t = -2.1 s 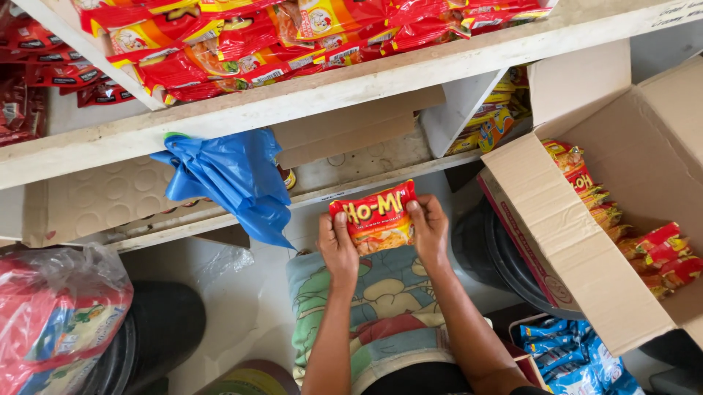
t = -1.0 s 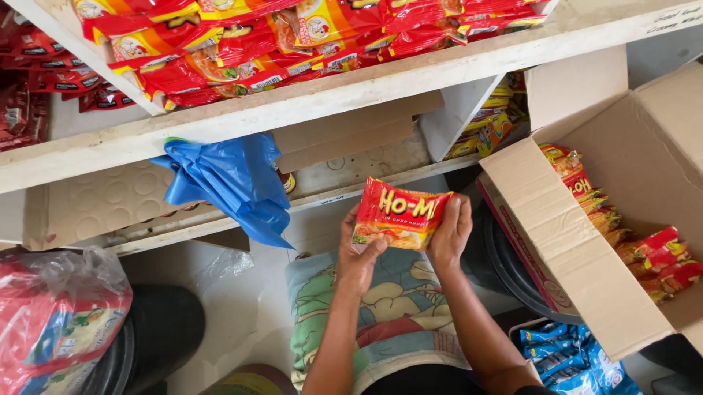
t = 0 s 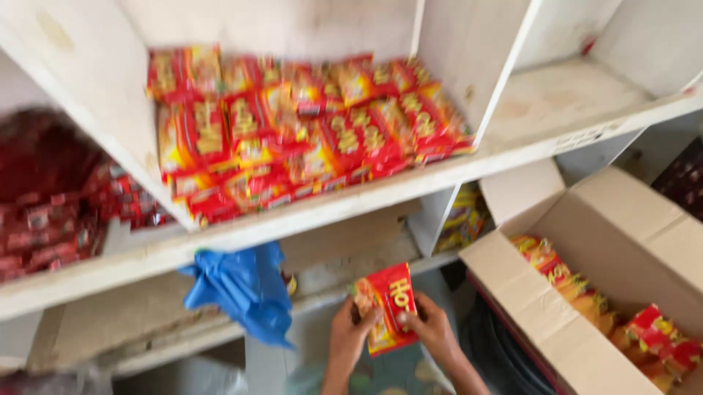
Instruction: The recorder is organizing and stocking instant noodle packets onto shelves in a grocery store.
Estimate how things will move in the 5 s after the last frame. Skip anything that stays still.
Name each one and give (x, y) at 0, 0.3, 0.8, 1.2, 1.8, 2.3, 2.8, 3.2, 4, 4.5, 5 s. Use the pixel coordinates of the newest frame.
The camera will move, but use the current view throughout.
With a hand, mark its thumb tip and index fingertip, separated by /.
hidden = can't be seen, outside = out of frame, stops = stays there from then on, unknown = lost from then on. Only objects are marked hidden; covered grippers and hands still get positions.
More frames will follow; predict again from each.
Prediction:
red Ho-Mi noodle packet: (387, 307) (395, 281) (441, 65) (396, 76) (400, 83) (401, 85) (401, 84) hidden hidden hidden hidden
left hand: (378, 311)/(373, 301) (384, 289)/(375, 266) (360, 250)/(347, 224) (341, 247)/(328, 226) (341, 246)/(333, 228) (340, 251)/(336, 235) (342, 256)/(338, 239) (312, 350)/(308, 337) outside (421, 394)/(418, 373) (382, 341)/(378, 344)
right hand: (401, 317)/(401, 301) (409, 305)/(426, 267) (451, 88)/(477, 45) (402, 69)/(409, 51) (397, 78)/(398, 74) (402, 81)/(392, 70) (403, 99)/(391, 79) (480, 243)/(474, 230) (597, 277)/(597, 267) (640, 285)/(640, 286) (632, 326)/(625, 324)

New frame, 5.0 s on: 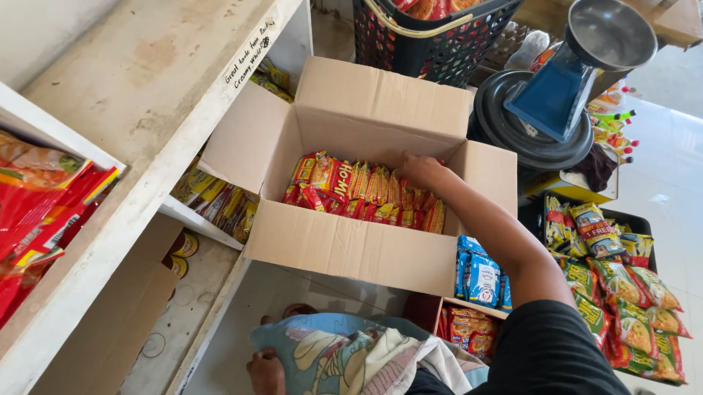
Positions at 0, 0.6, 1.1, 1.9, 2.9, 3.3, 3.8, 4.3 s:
red Ho-Mi noodle packet: hidden (393, 180) (334, 228) outside outside outside outside outside
left hand: (268, 346)/(268, 350) (322, 345)/(305, 334) outside/(420, 393) outside outside outside outside outside
right hand: (408, 178)/(405, 178) (402, 160)/(402, 155) (366, 203)/(362, 200) (217, 393)/outside outside outside (196, 369)/(200, 368) outside

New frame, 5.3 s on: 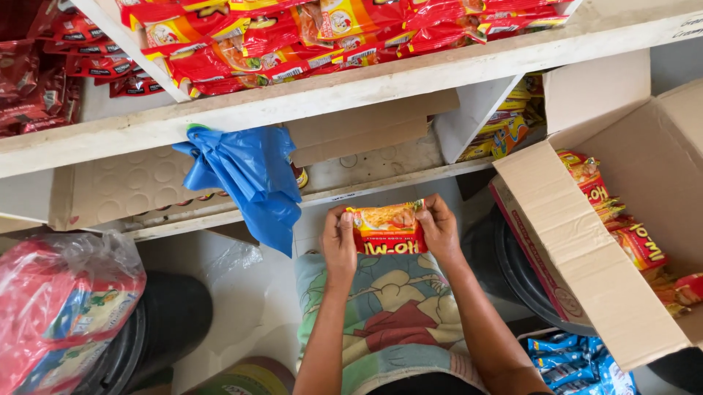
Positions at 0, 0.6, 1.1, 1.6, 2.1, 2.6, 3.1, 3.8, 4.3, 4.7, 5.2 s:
red Ho-Mi noodle packet: (388, 228) (383, 230) (389, 228) (388, 216) (390, 230) (392, 213) (397, 232) (402, 211) (432, 150) outside outside
left hand: (346, 214)/(351, 213) (335, 214)/(342, 217) (351, 226)/(351, 220) (364, 233)/(352, 213) (390, 243)/(386, 234) (354, 215)/(351, 201) (361, 216)/(365, 222) (355, 189)/(362, 192) (358, 165)/(366, 156) (408, 111)/(408, 96) (495, 37)/outside
right hand: (419, 208)/(422, 213) (417, 204)/(415, 211) (416, 197)/(419, 204) (409, 211)/(404, 203) (417, 204)/(405, 194) (421, 208)/(414, 201) (435, 207)/(429, 217) (455, 183)/(442, 190) (443, 174)/(439, 151) outside outside

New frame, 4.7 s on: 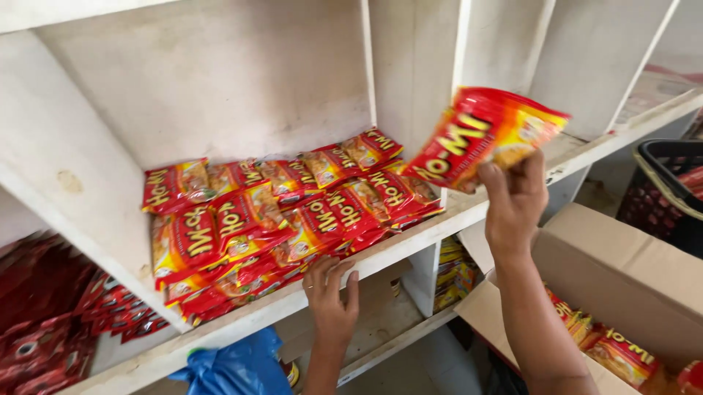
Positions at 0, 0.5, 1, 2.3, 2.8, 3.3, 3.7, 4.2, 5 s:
red Ho-Mi noodle packet: (483, 137) (389, 152) (396, 175) (400, 173) (402, 172) (398, 167) (400, 171) (402, 171) (395, 175)
left hand: (356, 274)/(352, 265) (396, 217)/(379, 187) (389, 222)/(379, 198) (392, 213)/(389, 205) (396, 217)/(397, 212) (409, 225)/(405, 202) (407, 221)/(400, 191) (398, 220)/(401, 185) (393, 262)/(397, 251)
right hand: (485, 164)/(499, 145) (407, 158)/(408, 142) (377, 184)/(378, 160) (373, 173)/(376, 152) (374, 169)/(381, 158) (386, 167)/(391, 159) (436, 212)/(432, 201) (436, 212)/(437, 205) (378, 177)/(372, 158)

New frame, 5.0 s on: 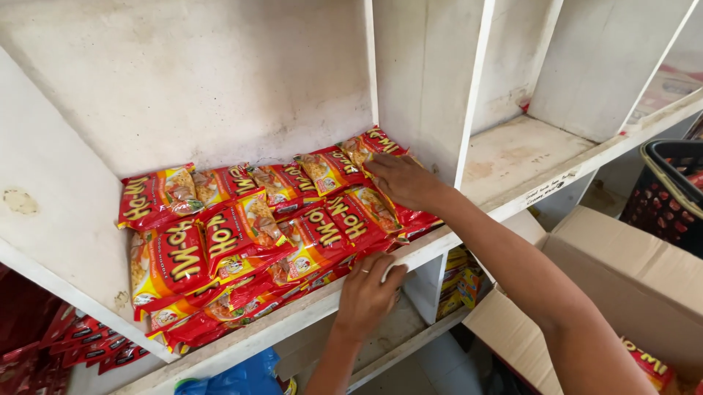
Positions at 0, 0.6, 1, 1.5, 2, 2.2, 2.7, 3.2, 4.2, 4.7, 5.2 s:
left hand: (393, 274)/(398, 262) (393, 275)/(395, 267) (395, 276)/(399, 271) (365, 192)/(340, 167) (363, 197)/(336, 170) (364, 198)/(336, 171) (340, 182)/(311, 164) (340, 197)/(305, 183) (182, 225)/(161, 207) (190, 214)/(170, 200) (356, 202)/(333, 175)
right hand: (376, 183)/(368, 162) (366, 181)/(365, 159) (367, 178)/(368, 154) (360, 168)/(355, 159) (354, 176)/(357, 155) (353, 181)/(356, 156) (353, 172)/(353, 152) (336, 194)/(331, 169) (210, 229)/(210, 204) (271, 173)/(267, 163) (364, 168)/(360, 156)

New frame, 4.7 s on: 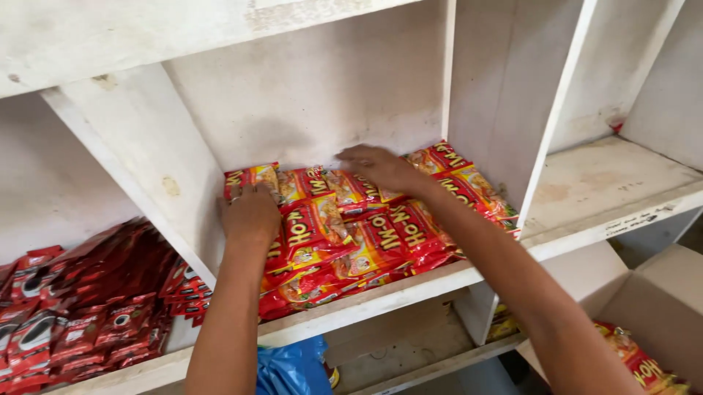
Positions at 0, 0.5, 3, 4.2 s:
red Ho-Mi noodle packet: hidden hidden outside (454, 384)
left hand: (273, 197)/(258, 184) (418, 201)/(398, 174) outside (423, 387)/(419, 389)
right hand: (344, 166)/(340, 158) (429, 170)/(425, 159) outside (489, 359)/(485, 371)

